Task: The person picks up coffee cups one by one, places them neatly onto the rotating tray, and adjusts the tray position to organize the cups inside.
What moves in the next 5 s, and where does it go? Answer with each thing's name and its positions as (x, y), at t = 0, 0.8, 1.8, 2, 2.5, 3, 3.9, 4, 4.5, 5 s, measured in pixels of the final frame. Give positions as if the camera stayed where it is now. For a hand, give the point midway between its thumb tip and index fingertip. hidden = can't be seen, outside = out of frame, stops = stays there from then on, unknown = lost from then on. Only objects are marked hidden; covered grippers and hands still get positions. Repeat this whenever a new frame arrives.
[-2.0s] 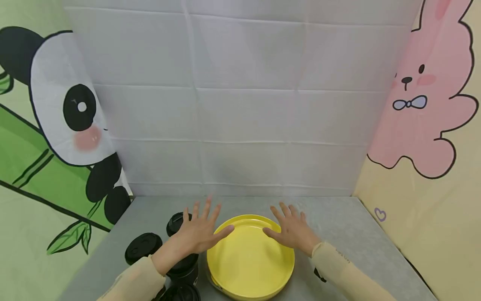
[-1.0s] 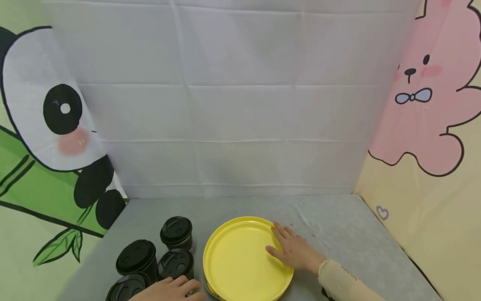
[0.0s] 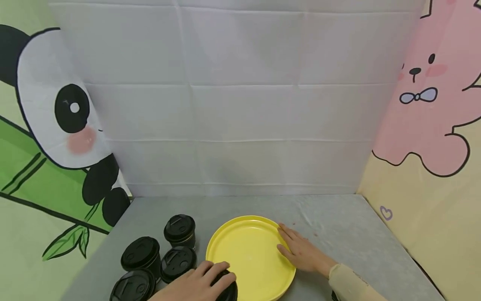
green coffee cup with black lid: (219, 289) (250, 267) (253, 272) (252, 271) (248, 270) (214, 269) stops
left hand: outside (257, 265) (262, 269) (260, 267) (253, 262) (203, 254) (184, 273) (184, 273) (185, 274) (184, 278)
right hand: (271, 236) (276, 237) (277, 237) (277, 238) (278, 241) (278, 251) (277, 267) (277, 270) (275, 283) (271, 290)

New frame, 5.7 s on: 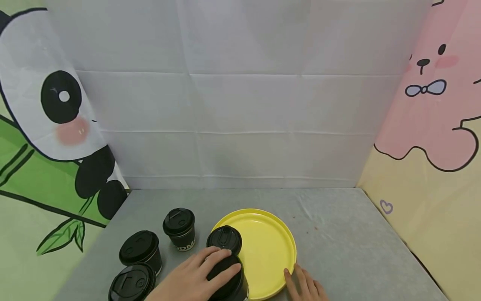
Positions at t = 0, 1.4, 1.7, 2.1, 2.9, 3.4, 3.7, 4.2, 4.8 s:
black coffee cup with black lid: (227, 278) (252, 267) (258, 268) (258, 268) (256, 267) (255, 268) (248, 265) stops
left hand: (228, 291) (256, 270) (261, 273) (263, 272) (261, 272) (255, 273) (242, 268) (182, 248) (160, 265)
right hand: (272, 286) (271, 293) (271, 294) (272, 294) (274, 288) (279, 238) stops

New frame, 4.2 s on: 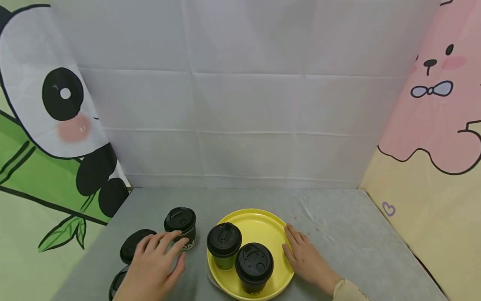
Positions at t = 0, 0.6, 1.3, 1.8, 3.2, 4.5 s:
green coffee cup with black lid: (128, 286) (138, 284) (136, 281) (144, 285) (236, 294) (266, 267)
left hand: (183, 247) (161, 264) (153, 272) (161, 277) (247, 296) (276, 272)
right hand: (276, 234) (278, 237) (281, 245) (282, 250) (280, 263) (278, 269)

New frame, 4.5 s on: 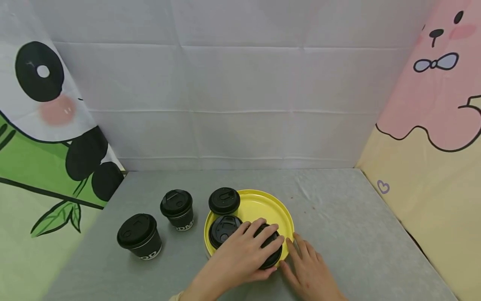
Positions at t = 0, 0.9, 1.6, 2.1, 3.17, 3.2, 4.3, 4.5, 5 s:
green coffee cup with black lid: (264, 247) (263, 244) (261, 244) (257, 244) (221, 226) stops
left hand: (274, 252) (272, 247) (267, 247) (262, 245) (152, 217) stops
right hand: (275, 249) (274, 253) (274, 255) (273, 259) (274, 202) (273, 202) (277, 215) (278, 218) (282, 226)

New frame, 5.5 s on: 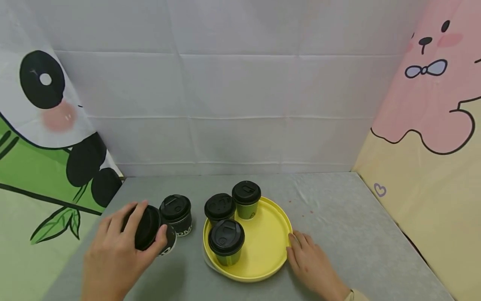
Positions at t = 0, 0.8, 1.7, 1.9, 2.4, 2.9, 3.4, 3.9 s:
black coffee cup with black lid: (149, 231) (215, 252) (257, 248) (257, 247) (254, 247) (252, 247) (240, 248) (240, 248)
left hand: (149, 216) (225, 241) (268, 246) (267, 247) (265, 243) (263, 244) (226, 232) (167, 201)
right hand: (280, 240) (276, 255) (275, 258) (275, 259) (274, 261) (273, 263) (272, 262) (270, 265)

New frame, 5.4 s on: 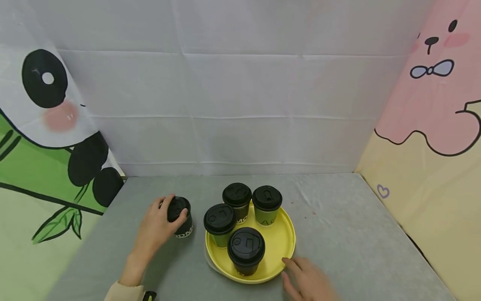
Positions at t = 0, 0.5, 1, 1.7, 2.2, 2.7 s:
black coffee cup with black lid: (178, 217) (174, 218) (179, 206) (238, 212) (271, 229) (274, 239)
left hand: (174, 203) (169, 202) (172, 194) (238, 204) (275, 224) (279, 233)
right hand: (274, 265) (285, 219) (283, 220) (285, 231) (285, 234) (284, 237)

